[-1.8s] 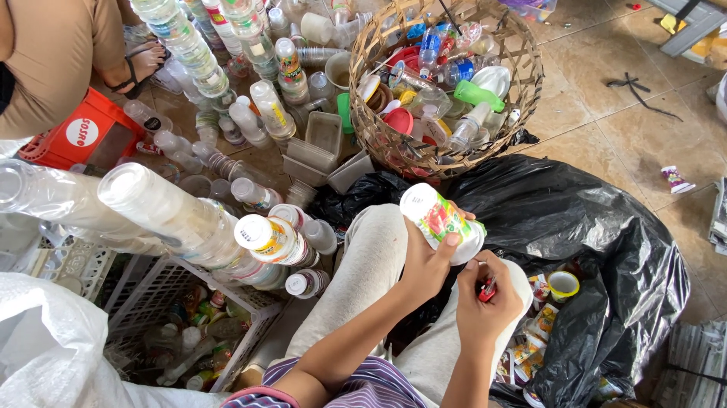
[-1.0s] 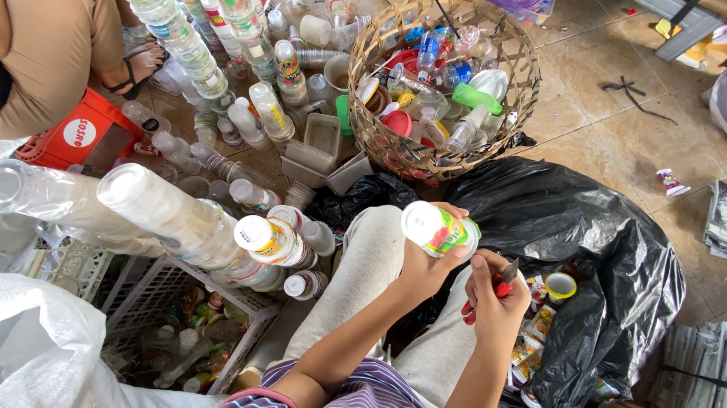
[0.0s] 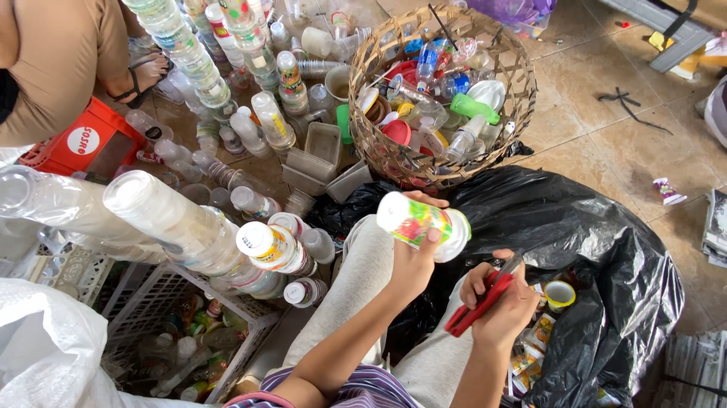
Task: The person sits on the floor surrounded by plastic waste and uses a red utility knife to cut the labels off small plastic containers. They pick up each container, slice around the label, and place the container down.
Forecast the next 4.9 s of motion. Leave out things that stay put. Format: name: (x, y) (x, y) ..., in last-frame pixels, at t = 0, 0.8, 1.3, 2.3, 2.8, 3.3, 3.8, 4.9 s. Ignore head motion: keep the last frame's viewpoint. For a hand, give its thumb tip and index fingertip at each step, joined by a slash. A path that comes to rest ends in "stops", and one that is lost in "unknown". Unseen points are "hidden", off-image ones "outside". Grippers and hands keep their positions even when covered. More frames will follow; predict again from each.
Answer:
white plastic cup with green and red fruit label: (423, 224) (415, 199) (425, 211) (461, 244) (458, 239) (468, 245) (471, 247) (460, 241)
red utility knife: (485, 298) (475, 268) (464, 278) (503, 300) (501, 299) (509, 295) (508, 304) (497, 301)
left hand: (440, 230)/(423, 195) (442, 211)/(425, 189) (453, 240)/(441, 205) (484, 297)/(472, 212) (479, 297)/(470, 205) (477, 304)/(491, 235) (471, 304)/(496, 258) (485, 296)/(449, 219)
right hand: (520, 275)/(498, 253) (496, 255)/(484, 235) (457, 281)/(472, 261) (499, 303)/(516, 283) (502, 306)/(512, 284) (512, 305)/(516, 280) (511, 313)/(511, 293) (490, 303)/(507, 284)

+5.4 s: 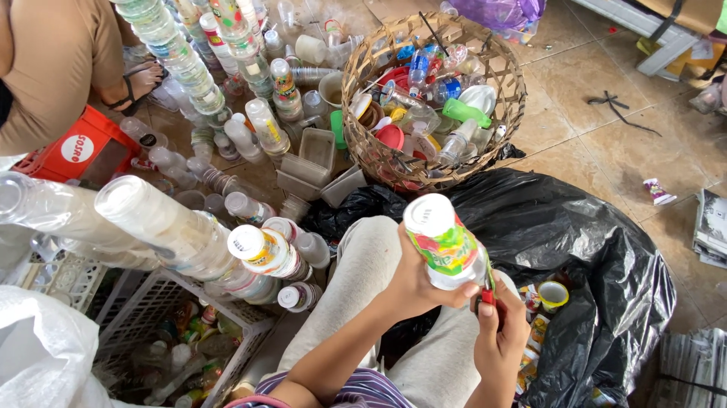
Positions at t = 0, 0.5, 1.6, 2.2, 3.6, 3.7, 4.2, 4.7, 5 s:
white plastic cup with green and red fruit label: (444, 241) (459, 258) (440, 245) (447, 238) (441, 246) (448, 253) (443, 252) (456, 263) (445, 244)
red utility knife: (487, 295) (502, 307) (493, 270) (486, 265) (479, 306) (486, 303) (485, 307) (497, 303) (495, 312)
left hand: (471, 291)/(432, 224) (478, 310)/(448, 234) (441, 304)/(447, 212) (458, 292)/(439, 208) (463, 297)/(426, 223) (465, 303)/(431, 227) (461, 304)/(430, 226) (464, 316)/(445, 226) (457, 300)/(446, 216)
right hand: (485, 303)/(494, 282) (500, 314)/(506, 292) (461, 266)/(494, 240) (470, 263)/(477, 245) (478, 304)/(488, 282) (484, 304)/(495, 281) (487, 307)/(491, 284) (500, 304)/(496, 281) (498, 314)/(487, 287)

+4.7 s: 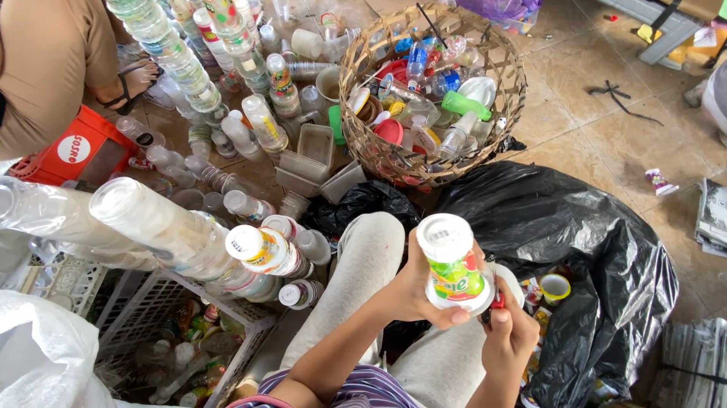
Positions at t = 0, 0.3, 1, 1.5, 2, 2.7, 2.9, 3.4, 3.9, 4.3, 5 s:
white plastic cup with green and red fruit label: (454, 263) (444, 244) (463, 238) (455, 237) (452, 240) (457, 248) (452, 246) (452, 252) (459, 260) (460, 266) (460, 273)
left hand: (463, 316)/(443, 225) (456, 301)/(444, 215) (474, 302)/(473, 231) (485, 299)/(480, 236) (479, 300)/(481, 241) (481, 303)/(483, 244) (479, 305)/(484, 248) (472, 306)/(475, 240) (471, 317)/(482, 245) (468, 323)/(487, 256) (460, 333)/(487, 267)

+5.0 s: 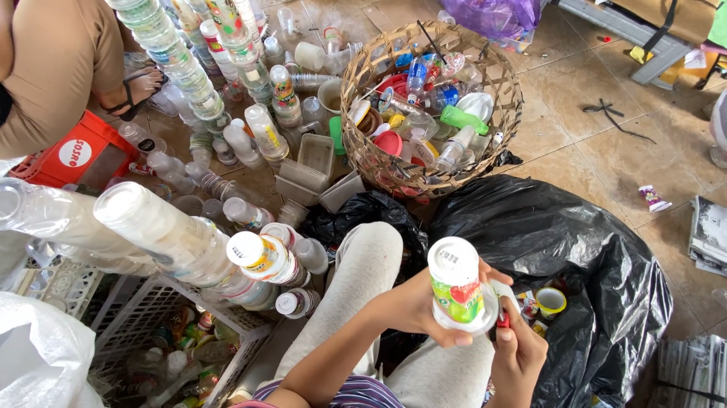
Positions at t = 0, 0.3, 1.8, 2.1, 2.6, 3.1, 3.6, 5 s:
white plastic cup with green and red fruit label: (460, 284) (448, 267) (431, 224) (431, 219) (433, 224) (433, 237) (449, 275) (459, 276)
red utility knife: (502, 318) (498, 324) (490, 303) (497, 319) (507, 333) (502, 318) (494, 326) (526, 333)
left hand: (461, 344)/(487, 279) (461, 326)/(472, 252) (449, 268)/(406, 193) (442, 257)/(430, 201) (452, 264)/(441, 217) (462, 293)/(443, 216) (467, 331)/(465, 245) (458, 325)/(456, 246)
right hand: (502, 323)/(504, 301) (499, 329)/(491, 304) (489, 298)/(495, 279) (515, 313)/(492, 280) (497, 323)/(494, 317) (508, 318)/(488, 295) (486, 327)/(494, 305) (511, 327)/(513, 303)

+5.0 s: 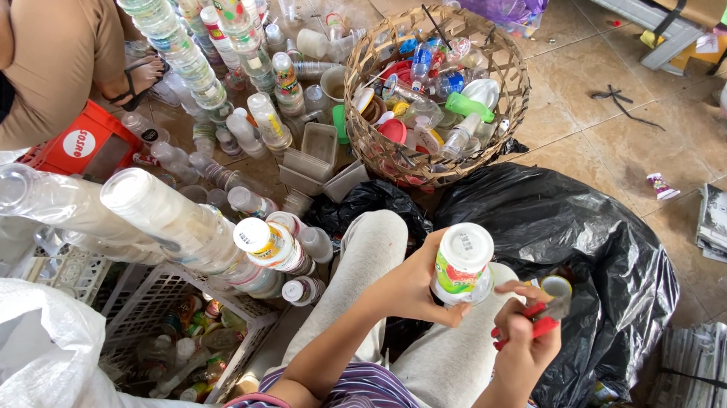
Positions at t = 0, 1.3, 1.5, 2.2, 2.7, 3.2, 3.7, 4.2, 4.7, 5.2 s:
white plastic cup with green and red fruit label: (462, 264) (447, 263) (435, 248) (436, 234) (443, 250) (443, 246) (446, 247) (449, 257) (454, 264) (448, 260)
red utility knife: (530, 321) (514, 276) (486, 261) (477, 298) (485, 307) (483, 303) (488, 302) (492, 305) stops
left hand: (461, 313)/(460, 233) (440, 311)/(447, 231) (446, 306)/(445, 230) (460, 300)/(445, 219) (470, 307)/(462, 234) (467, 302)/(433, 222) (471, 301)/(436, 226) (473, 306)/(435, 233) stops
right hand: (514, 315)/(517, 291) (479, 264)/(508, 260) (457, 255)/(478, 246) (470, 301)/(480, 275) (472, 308)/(492, 281) (472, 304)/(490, 279) (480, 301)/(497, 277) (481, 303)/(499, 279) (493, 305)/(502, 279) (493, 304)/(499, 278)

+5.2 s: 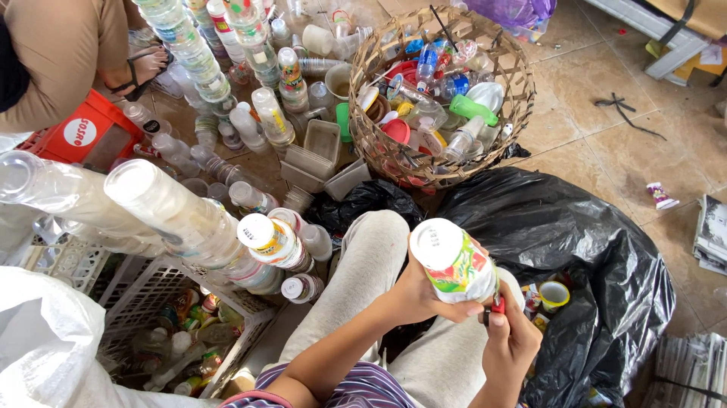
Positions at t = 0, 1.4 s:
left hand: (475, 314)/(444, 233) (481, 297)/(440, 223)

